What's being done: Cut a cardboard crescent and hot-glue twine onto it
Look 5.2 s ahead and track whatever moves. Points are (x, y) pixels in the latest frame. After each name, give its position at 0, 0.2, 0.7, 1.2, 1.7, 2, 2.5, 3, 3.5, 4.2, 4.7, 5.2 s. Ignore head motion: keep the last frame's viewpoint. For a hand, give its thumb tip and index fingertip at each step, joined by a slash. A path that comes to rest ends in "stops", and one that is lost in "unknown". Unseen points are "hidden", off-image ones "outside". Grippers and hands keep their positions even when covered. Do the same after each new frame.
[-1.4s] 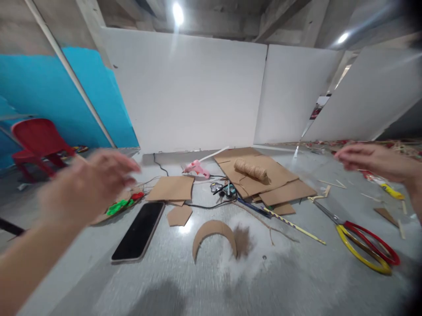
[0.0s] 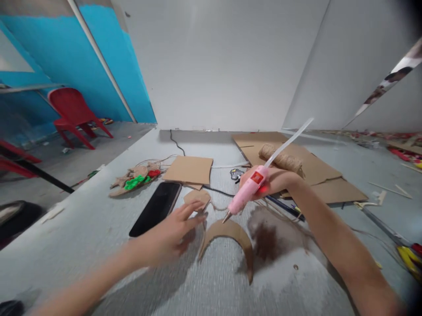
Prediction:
pink hot glue gun: (249, 189) (243, 174) hidden (255, 195) (244, 209) (234, 216) (233, 218) (228, 220) (228, 220) (228, 219) (230, 218) (233, 215)
cardboard crescent: (229, 229) (229, 229) (234, 239) (227, 233) (238, 255) (230, 260) stops
length of jute twine: (212, 205) (203, 199) stops
left hand: (183, 236)/(206, 220) (167, 234)/(191, 217) (238, 299)/(241, 249) (261, 310)/(253, 255) outside/(248, 296) (228, 302)/(239, 273) (235, 314)/(241, 270) outside/(241, 270) stops
right hand: (248, 197)/(246, 194) (239, 189)/(237, 187) (381, 135)/(341, 142) (252, 207)/(256, 202) (242, 222)/(247, 220) (233, 234)/(236, 234) (229, 233)/(247, 228) (225, 233)/(244, 230) (224, 233)/(241, 232) (224, 233)/(239, 233) (227, 232)/(242, 231) (230, 231)/(228, 231)

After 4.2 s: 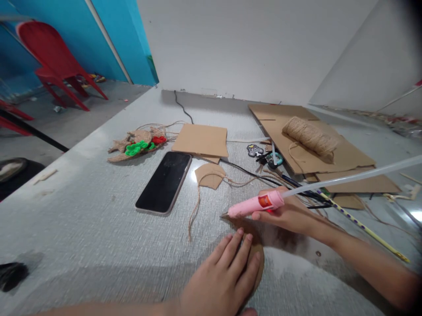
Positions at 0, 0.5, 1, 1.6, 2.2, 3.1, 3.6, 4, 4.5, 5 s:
pink hot glue gun: (259, 204) (262, 202) (266, 200) (274, 199) (278, 208) (276, 206) (277, 207) (281, 212) (289, 219) (296, 201)
right hand: (248, 217)/(263, 217) (253, 216)/(267, 216) (257, 215)/(250, 214) (264, 215)/(251, 213) (274, 222)/(286, 217) (279, 210)/(286, 213) (280, 211)/(289, 216) (284, 215)/(295, 220) (290, 221)/(302, 229) (287, 211)/(277, 215)

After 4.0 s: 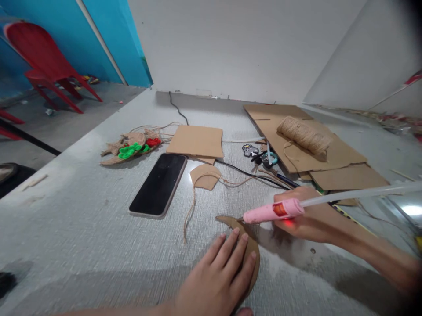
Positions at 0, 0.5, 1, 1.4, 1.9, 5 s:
pink hot glue gun: (276, 211) (283, 217) (286, 198) (268, 190) (269, 184) (266, 186)
length of jute twine: (215, 176) (215, 176) (215, 176) (215, 176) (215, 176) (251, 248)
left hand: (256, 314)/(257, 254) (256, 315)/(257, 254) outside/(256, 254) outside/(258, 255) (254, 308)/(248, 248) (253, 311)/(217, 313)
right hand: (279, 214)/(289, 218) (284, 220)/(296, 228) (281, 210)/(272, 214) (263, 208)/(246, 197) (274, 203)/(271, 184) (421, 308)/outside

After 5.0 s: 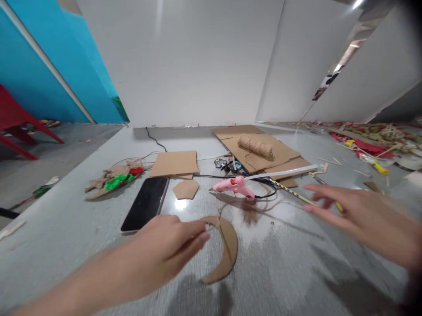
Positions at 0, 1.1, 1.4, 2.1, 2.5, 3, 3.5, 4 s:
length of jute twine: (220, 221) (216, 216) (215, 214) (211, 215) (209, 219) stops
left hand: (212, 234)/(198, 254) (204, 210)/(205, 219) (207, 215)/(206, 223) (192, 214)/(197, 218) (193, 219)/(199, 219) (193, 221)/(199, 218) stops
right hand: (294, 215)/(289, 189) (219, 204)/(223, 211) (218, 204)/(222, 211) (217, 209)/(218, 213) (215, 213)/(214, 215) stops

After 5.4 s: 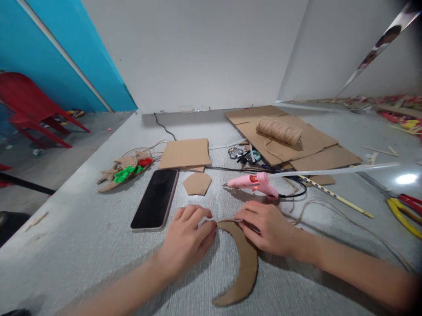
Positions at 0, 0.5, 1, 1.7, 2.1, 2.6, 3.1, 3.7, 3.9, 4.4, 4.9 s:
cardboard crescent: (248, 259) (248, 259) (247, 258) (247, 252) (252, 243) (250, 259) (247, 258) (251, 267) (254, 273) (245, 275) (241, 280)
length of jute twine: (228, 220) (230, 222) (228, 222) (227, 221) (233, 219) (233, 242) (233, 244) (230, 247) (231, 249) (236, 258) (235, 263)
left hand: (213, 224)/(215, 227) (213, 224)/(213, 230) (213, 225)/(214, 219) (211, 234)/(213, 223) (212, 234)/(212, 213) (209, 253)/(214, 250) (205, 253)/(212, 260) (188, 248)/(185, 258) (179, 265)/(190, 273) (215, 252)/(223, 265) (217, 263)/(225, 265)
right hand: (240, 222)/(234, 224) (244, 228)/(238, 226) (233, 254)/(232, 218) (241, 242)/(231, 217) (247, 240)/(242, 209) (258, 251)/(256, 251) (257, 254)/(252, 258) (258, 253)/(253, 258) (259, 254)/(253, 259) (259, 264)/(248, 278) (258, 269)/(249, 286)

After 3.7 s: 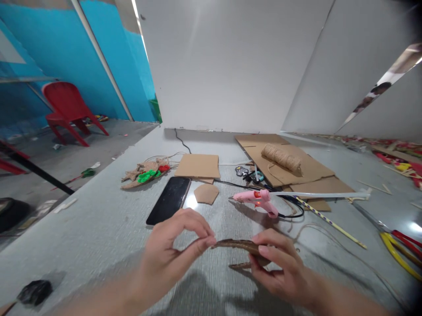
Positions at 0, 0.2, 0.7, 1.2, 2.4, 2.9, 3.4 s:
cardboard crescent: (255, 250) (256, 252) (249, 255) (246, 258) (251, 261) (235, 270) (231, 258)
length of jute twine: (237, 241) (239, 241) (241, 250) (240, 255) (243, 243) (255, 287) (281, 247)
left hand: (209, 234)/(207, 239) (208, 238)/(210, 250) (226, 243)/(233, 252) (226, 254)/(234, 254) (219, 243)/(224, 228) (215, 230)/(216, 229) (209, 232)/(215, 232)
right hand: (258, 257)/(255, 253) (258, 258)/(255, 252) (258, 263)/(251, 263) (258, 265)/(252, 268) (243, 268)/(241, 234) (272, 235)/(269, 238) (222, 300)/(224, 269)

